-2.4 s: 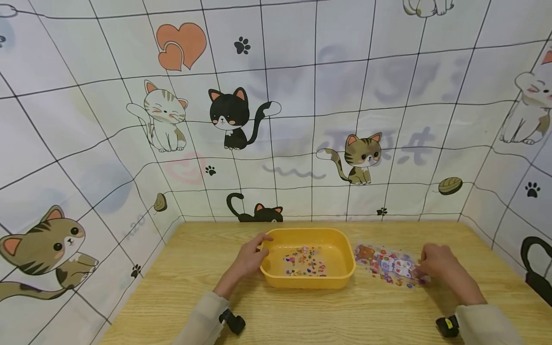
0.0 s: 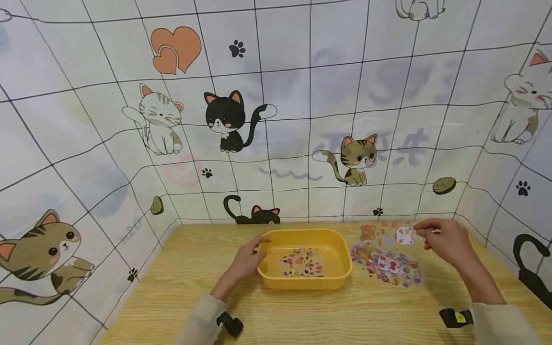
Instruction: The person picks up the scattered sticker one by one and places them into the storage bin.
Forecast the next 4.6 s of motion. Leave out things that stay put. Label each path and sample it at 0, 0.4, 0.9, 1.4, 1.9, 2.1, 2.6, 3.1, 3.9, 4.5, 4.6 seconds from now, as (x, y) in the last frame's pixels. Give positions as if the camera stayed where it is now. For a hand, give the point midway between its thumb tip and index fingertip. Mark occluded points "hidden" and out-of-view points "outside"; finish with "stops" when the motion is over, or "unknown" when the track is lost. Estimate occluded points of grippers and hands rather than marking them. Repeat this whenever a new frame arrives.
clear sticker sheet with brown bear and white cat: (388, 234) (385, 231) (382, 230) (379, 224) (368, 226) (366, 225) (357, 223) (333, 226) (315, 238) (301, 246) (300, 247)
right hand: (421, 230) (418, 227) (416, 225) (414, 220) (401, 221) (398, 222) (390, 218) (362, 219) (339, 226) (321, 231) (318, 233)

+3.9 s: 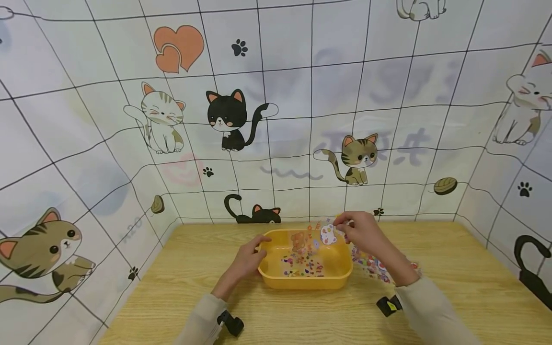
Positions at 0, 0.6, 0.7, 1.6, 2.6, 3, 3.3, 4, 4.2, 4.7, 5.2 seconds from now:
clear sticker sheet with brown bear and white cat: (316, 238) (303, 246) (302, 247) (302, 258) (299, 261) stops
right hand: (340, 226) (322, 230) (319, 233) (323, 243) (325, 250) (329, 252) (327, 253) (325, 255) (325, 256) (321, 245) (343, 233)

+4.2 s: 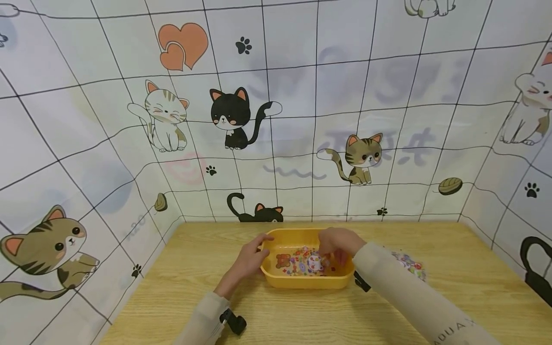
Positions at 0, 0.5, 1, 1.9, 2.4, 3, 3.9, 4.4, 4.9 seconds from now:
right hand: (328, 256) (324, 245) (347, 233) (390, 244) (406, 257) (414, 262) (419, 270) (420, 273) (417, 267)

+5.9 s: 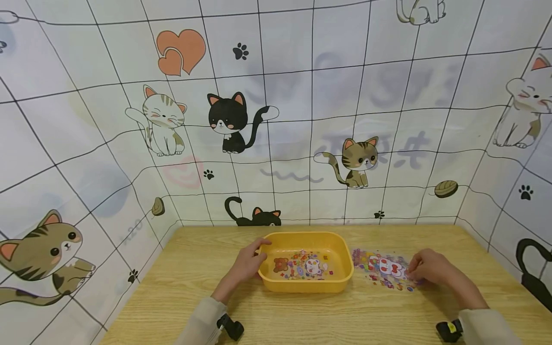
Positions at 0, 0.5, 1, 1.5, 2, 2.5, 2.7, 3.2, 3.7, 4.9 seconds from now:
clear sticker sheet with red-and-white bow character: (386, 265) (388, 259) (390, 249) (393, 242) (389, 237) (384, 231) (382, 231) (378, 228) (365, 230) (321, 242)
right hand: (413, 273) (415, 256) (421, 244) (426, 239) (423, 235) (419, 231) (416, 230) (413, 226) (400, 227) (347, 233)

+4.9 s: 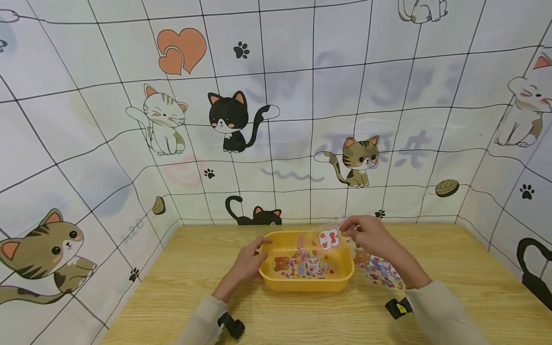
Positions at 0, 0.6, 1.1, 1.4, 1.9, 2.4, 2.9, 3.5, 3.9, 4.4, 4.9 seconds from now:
clear sticker sheet with red-and-white bow character: (322, 241) (306, 249) (300, 254) (299, 257) (302, 261) stops
right hand: (348, 232) (326, 235) (315, 238) (318, 242) (320, 248) (324, 249) (325, 245) (322, 251) (324, 257) (324, 258) (324, 250)

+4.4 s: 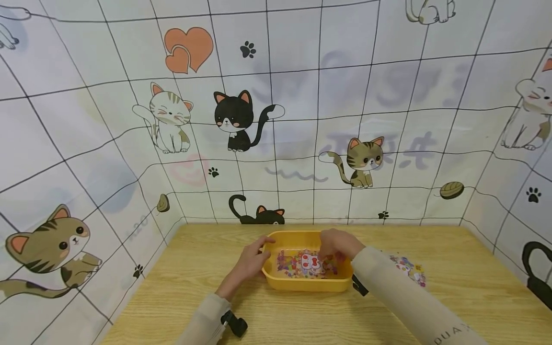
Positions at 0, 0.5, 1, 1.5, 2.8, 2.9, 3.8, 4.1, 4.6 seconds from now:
right hand: (327, 258) (328, 250) (336, 239) (364, 243) (414, 264) (417, 265) unknown

